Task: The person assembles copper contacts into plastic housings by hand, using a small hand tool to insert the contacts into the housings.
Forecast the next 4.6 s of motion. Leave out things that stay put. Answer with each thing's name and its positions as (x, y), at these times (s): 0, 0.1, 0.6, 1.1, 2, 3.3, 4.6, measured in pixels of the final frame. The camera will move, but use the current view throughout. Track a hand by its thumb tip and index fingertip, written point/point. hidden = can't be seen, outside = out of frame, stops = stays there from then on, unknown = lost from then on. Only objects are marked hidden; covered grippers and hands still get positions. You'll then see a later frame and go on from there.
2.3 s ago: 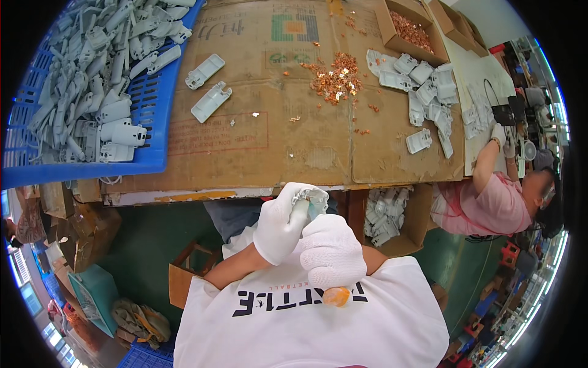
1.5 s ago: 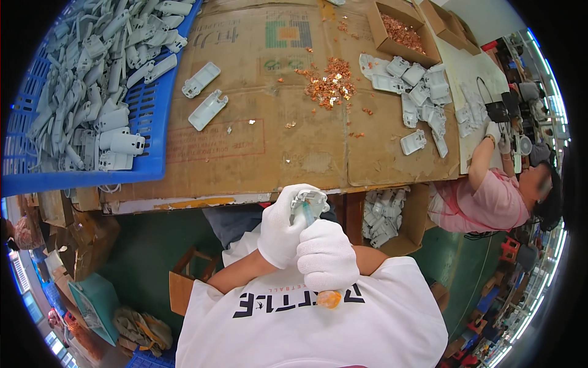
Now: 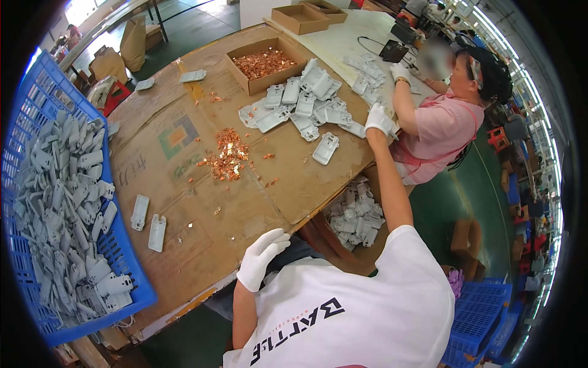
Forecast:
teal hand tool: hidden hidden hidden (272, 157) (253, 213) (242, 243) (240, 247)
grey plastic housing: (391, 127) (364, 114) (364, 114) (364, 114) hidden hidden hidden
grey plastic housing: hidden hidden (276, 171) (243, 216) (238, 212) (241, 236) (248, 238)
left hand: (277, 246)/(281, 232) (273, 248)/(277, 235) (247, 230)/(253, 212) (250, 220)/(234, 203) (245, 214)/(231, 211) (235, 233)/(237, 222) (250, 237)/(239, 225)
right hand: (368, 112)/(368, 109) (357, 116)/(354, 108) (298, 176)/(289, 175) (269, 162)/(268, 154) (246, 215)/(240, 209) (284, 308)/(280, 283) (271, 283)/(282, 277)

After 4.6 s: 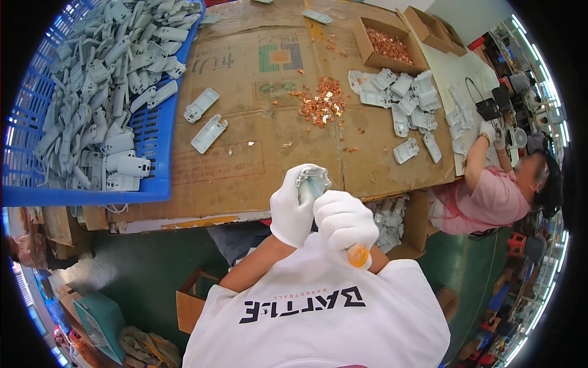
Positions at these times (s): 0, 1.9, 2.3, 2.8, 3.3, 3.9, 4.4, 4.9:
teal hand tool: (317, 190) hidden hidden (411, 105) (354, 115) (349, 118) (356, 119) (345, 116)
grey plastic housing: (312, 186) (449, 112) hidden hidden hidden hidden hidden hidden
grey plastic housing: hidden hidden hidden (389, 114) (297, 159) stops
left hand: (314, 186)/(311, 169) (292, 175)/(300, 164) (294, 175)/(302, 168) (317, 178)/(306, 149) (303, 157)/(303, 146) (309, 160)/(305, 151) (307, 157)/(300, 148) (304, 159)/(298, 148)
right hand: (329, 241)/(338, 241) (438, 111)/(446, 110) (422, 92)/(430, 90) (395, 102)/(396, 96) (349, 116)/(347, 110) (353, 123)/(351, 118) (351, 120)/(352, 113) (343, 118)/(340, 111)

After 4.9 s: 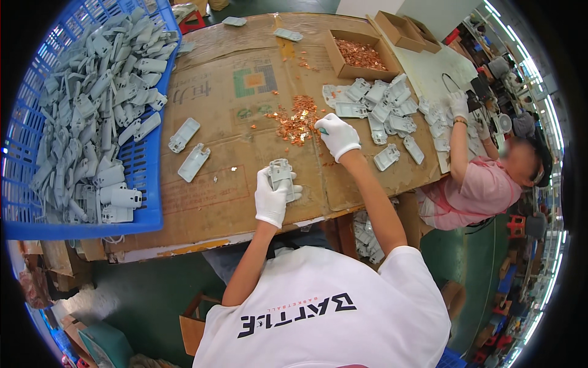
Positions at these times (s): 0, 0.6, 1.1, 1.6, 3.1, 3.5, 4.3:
teal hand tool: (323, 131) (294, 173) (311, 170) (308, 176) (296, 207) (295, 212) (300, 214)
grey plastic housing: (282, 178) (280, 170) (289, 184) (286, 184) (293, 201) (293, 206) (294, 206)
left hand: (287, 177)/(280, 168) (287, 174)/(275, 166) (290, 184)/(282, 173) (283, 183)/(285, 173) (287, 200)/(296, 186) stops
right hand: (322, 133)/(318, 127) (289, 173)/(284, 164) (292, 178)/(295, 164) (294, 180)/(291, 163) (341, 262)/(323, 251) (334, 265)/(322, 258) (326, 273)/(319, 267)

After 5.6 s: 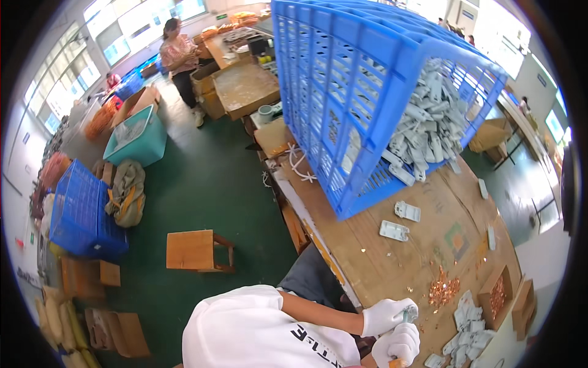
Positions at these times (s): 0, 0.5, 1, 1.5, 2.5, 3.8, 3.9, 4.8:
teal hand tool: (405, 318) (396, 318) (388, 317) (382, 317) (453, 320) hidden hidden hidden
grey plastic housing: (408, 315) (405, 300) (399, 293) (400, 289) (412, 297) hidden hidden hidden
left hand: (402, 315)/(414, 310) (405, 298)/(415, 293) (406, 285)/(414, 284) (401, 291)/(409, 286) (408, 300)/(411, 300) (381, 244)/(393, 233) (382, 245)/(392, 236) (407, 208)/(403, 202)
right hand: (419, 358)/(396, 347) (399, 329)/(392, 331) (399, 313)/(407, 304) (380, 311)/(391, 298) (435, 321)/(453, 318) (441, 317)/(443, 313) (439, 316)/(440, 313) (443, 315)/(446, 310)

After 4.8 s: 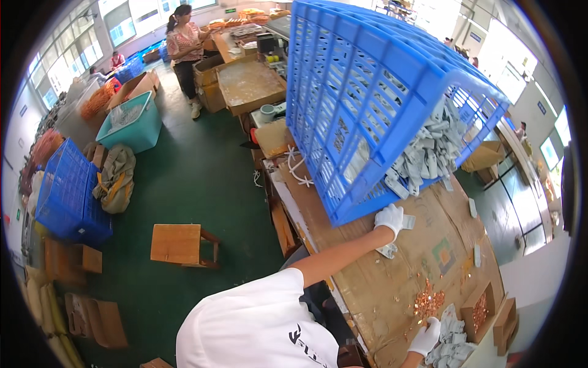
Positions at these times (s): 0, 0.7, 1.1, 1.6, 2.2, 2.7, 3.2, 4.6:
teal hand tool: hidden hidden hidden hidden (439, 339) (423, 330) (405, 319) hidden
grey plastic housing: (403, 221) (384, 295) (390, 297) (392, 303) (375, 292) (367, 281) hidden hidden
left hand: (399, 221)/(396, 214) (399, 280)/(399, 283) (396, 295)/(394, 292) (391, 304)/(393, 301) (378, 286)/(383, 285) (379, 273)/(383, 274) (361, 257)/(359, 253) (368, 270)/(365, 270)
right hand: (426, 326)/(429, 322) (395, 293)/(398, 289) (392, 297)/(399, 293) (387, 304)/(399, 295) (403, 320)/(416, 313) (430, 325)/(429, 328) (390, 313)/(393, 318) (389, 311)/(391, 316)

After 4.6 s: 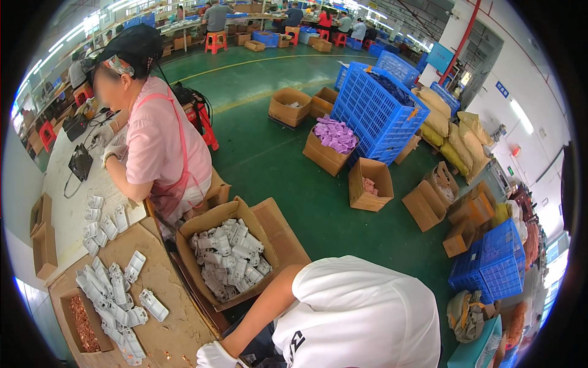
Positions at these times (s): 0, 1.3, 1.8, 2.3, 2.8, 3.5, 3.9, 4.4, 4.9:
left hand: outside outside outside (229, 341)/(220, 333) outside outside outside stops

